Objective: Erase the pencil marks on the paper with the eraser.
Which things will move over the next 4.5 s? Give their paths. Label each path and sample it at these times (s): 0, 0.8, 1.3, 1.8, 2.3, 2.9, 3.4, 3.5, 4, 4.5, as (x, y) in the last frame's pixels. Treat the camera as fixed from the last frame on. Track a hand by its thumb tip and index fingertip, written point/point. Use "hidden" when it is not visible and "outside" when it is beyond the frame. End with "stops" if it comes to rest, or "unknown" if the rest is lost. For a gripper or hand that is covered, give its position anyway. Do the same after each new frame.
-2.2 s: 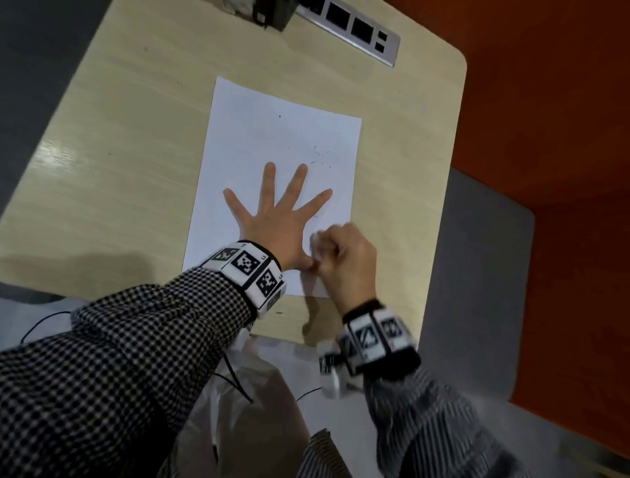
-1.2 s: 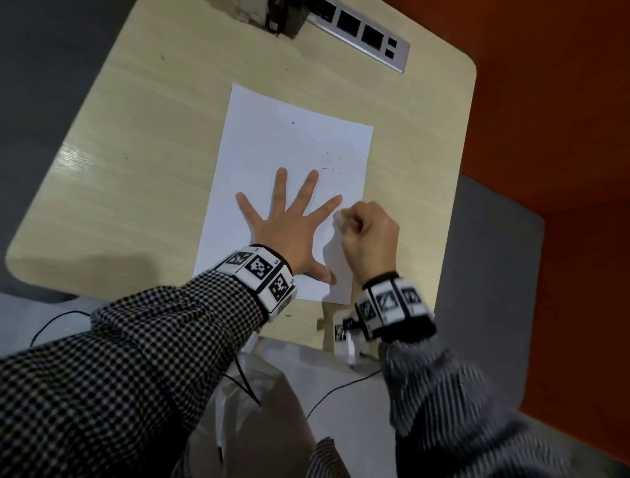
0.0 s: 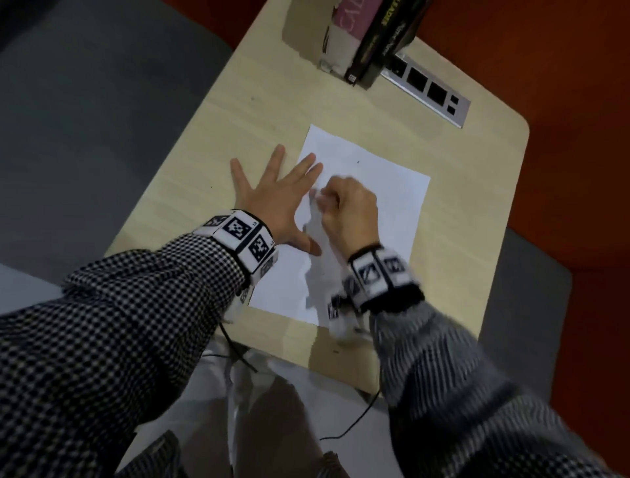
white eraser: (317, 195) (312, 197) (326, 207) (324, 198) (350, 177) (334, 236) (347, 206) (352, 181) (335, 216) (345, 205)
left hand: (324, 252)/(319, 161) (322, 254)/(317, 161) (330, 252)/(321, 160) (335, 248)/(323, 160) (337, 248)/(322, 159) (345, 258)/(345, 176) (345, 262)/(344, 173) stops
right hand: (322, 194)/(326, 205) (319, 197)/(319, 204) (336, 214)/(334, 219) (329, 199)/(331, 209) (363, 181)/(357, 185) (346, 241)/(350, 251) (353, 207)/(352, 214) (360, 183)/(357, 187) (342, 215)/(345, 226) (352, 206)/(351, 214)

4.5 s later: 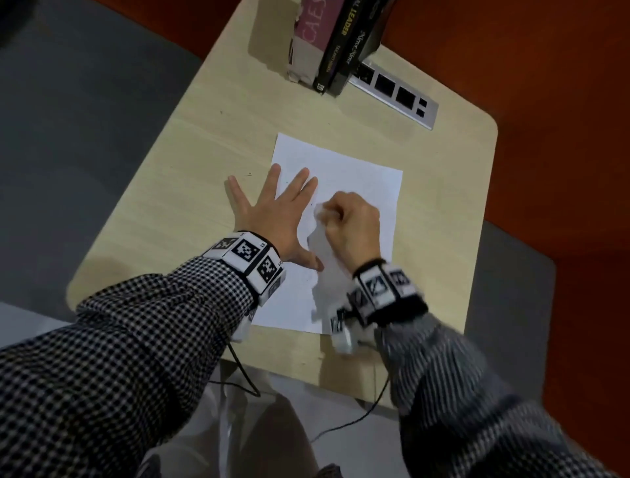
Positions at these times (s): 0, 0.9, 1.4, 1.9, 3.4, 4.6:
white eraser: (320, 211) (320, 207) (319, 235) (315, 251) (296, 288) (330, 239)
left hand: (325, 263)/(314, 175) (323, 263)/(313, 175) (324, 258)/(313, 171) (303, 299)/(298, 204) (301, 303)/(299, 207) (306, 310)/(313, 219)
right hand: (327, 211)/(326, 219) (327, 210)/(327, 219) (328, 241)/(326, 241) (318, 254)/(323, 264) (300, 294)/(304, 304) (335, 242)/(331, 246)

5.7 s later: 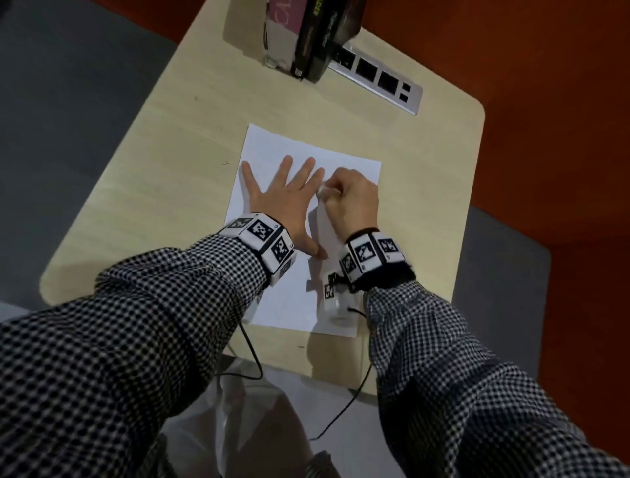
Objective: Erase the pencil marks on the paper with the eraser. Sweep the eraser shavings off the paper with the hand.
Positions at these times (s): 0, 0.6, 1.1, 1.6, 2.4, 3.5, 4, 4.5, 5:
white eraser: (323, 189) (369, 177) (395, 174) stops
white sheet of paper: (297, 232) (297, 232) (286, 247) (289, 240) (265, 243) (252, 251) (251, 252) (245, 255) (246, 264)
left hand: (328, 254)/(321, 167) (323, 252)/(311, 166) (288, 176)/(273, 186) (246, 179)/(221, 137) (164, 233)/(176, 244) (157, 205)/(163, 212) (165, 195)/(156, 211) (161, 194)/(147, 213) (165, 198)/(151, 213)
right hand: (328, 191)/(328, 196) (365, 181)/(368, 180) (373, 188)/(383, 180) (282, 301)/(326, 254) (185, 239)/(216, 204) (142, 187)/(172, 160) (200, 202)/(234, 174) (257, 237)/(287, 206) (281, 222)/(309, 197)

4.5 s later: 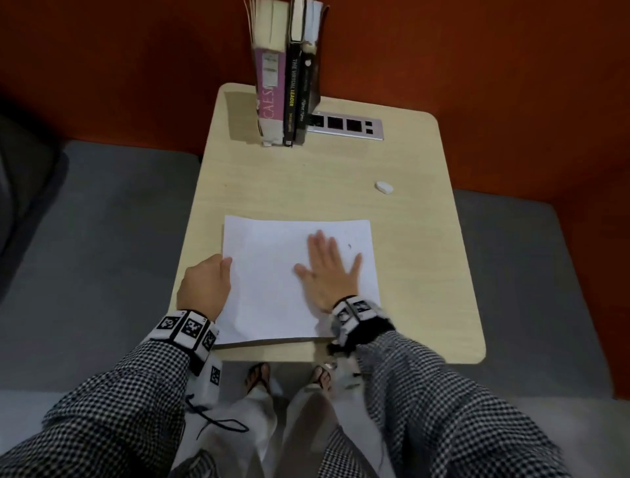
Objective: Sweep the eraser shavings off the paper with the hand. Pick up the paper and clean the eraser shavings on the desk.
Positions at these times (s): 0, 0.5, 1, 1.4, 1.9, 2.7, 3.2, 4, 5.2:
white sheet of paper: (298, 278) (299, 282) (299, 279) (298, 281) (288, 291) (278, 174) (305, 199) (273, 238) (290, 210)
left hand: (224, 257)/(217, 275) (227, 259)/(219, 274) (226, 260)/(216, 272) (226, 261)/(216, 273) (216, 266)/(212, 286) (207, 201)/(206, 209) (222, 195)/(231, 209) (202, 236)/(205, 244) (225, 186)/(222, 202)
right hand: (300, 265)/(313, 237) (313, 249)/(326, 225) (297, 310)/(305, 277) (261, 321)/(272, 285) (334, 264)/(347, 237) (272, 283)/(286, 252) (235, 272)/(243, 259) (349, 299)/(357, 275) (406, 309)/(419, 283)

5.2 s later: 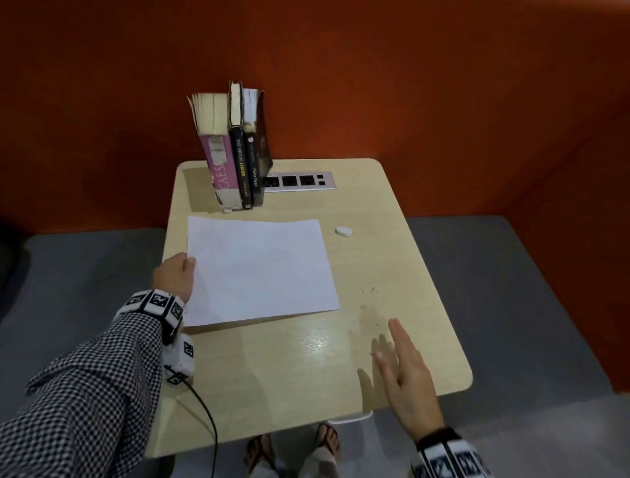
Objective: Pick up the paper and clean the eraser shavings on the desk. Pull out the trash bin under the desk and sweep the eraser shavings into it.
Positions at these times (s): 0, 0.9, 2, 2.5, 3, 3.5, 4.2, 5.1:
white plastic trash bin: (351, 418) (356, 396) (369, 454) (384, 452) (387, 448) (388, 448) (371, 461) (354, 467)
left hand: (189, 259)/(189, 274) (350, 415)/(343, 408) (329, 444)/(311, 416) (349, 451)/(336, 432) (346, 436)/(350, 428) (342, 441)/(345, 434) (332, 444)/(344, 448) (320, 450)/(327, 441)
right hand: (379, 349)/(389, 320) (354, 414)/(351, 408) (427, 416)/(416, 407) (370, 364)/(356, 314) (376, 334)/(368, 290) (384, 377)/(375, 326) (360, 422)/(348, 362) (370, 454)/(354, 391)

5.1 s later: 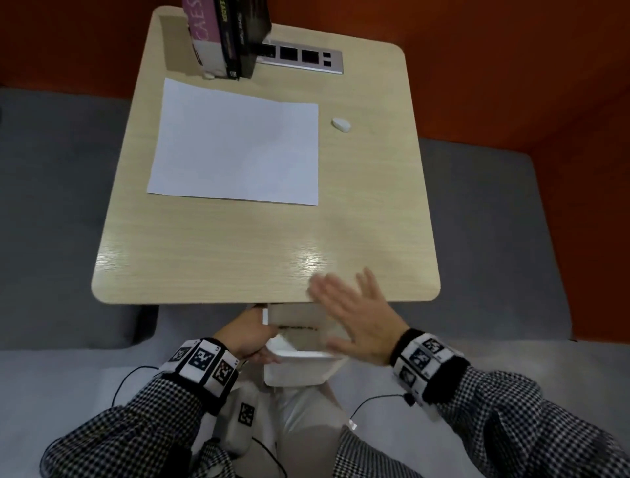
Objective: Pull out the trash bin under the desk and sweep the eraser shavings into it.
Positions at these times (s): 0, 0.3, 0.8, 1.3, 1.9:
white plastic trash bin: (303, 345) (300, 346) (281, 346) (318, 341) (322, 298)
left hand: (274, 328)/(284, 323) (274, 325)/(285, 320) (259, 328)/(274, 329) (283, 340)/(285, 332) (299, 301)/(303, 301)
right hand: (319, 336)/(315, 281) (287, 321)/(280, 270) (283, 346)/(272, 294) (356, 362)/(353, 354) (342, 315)/(344, 310)

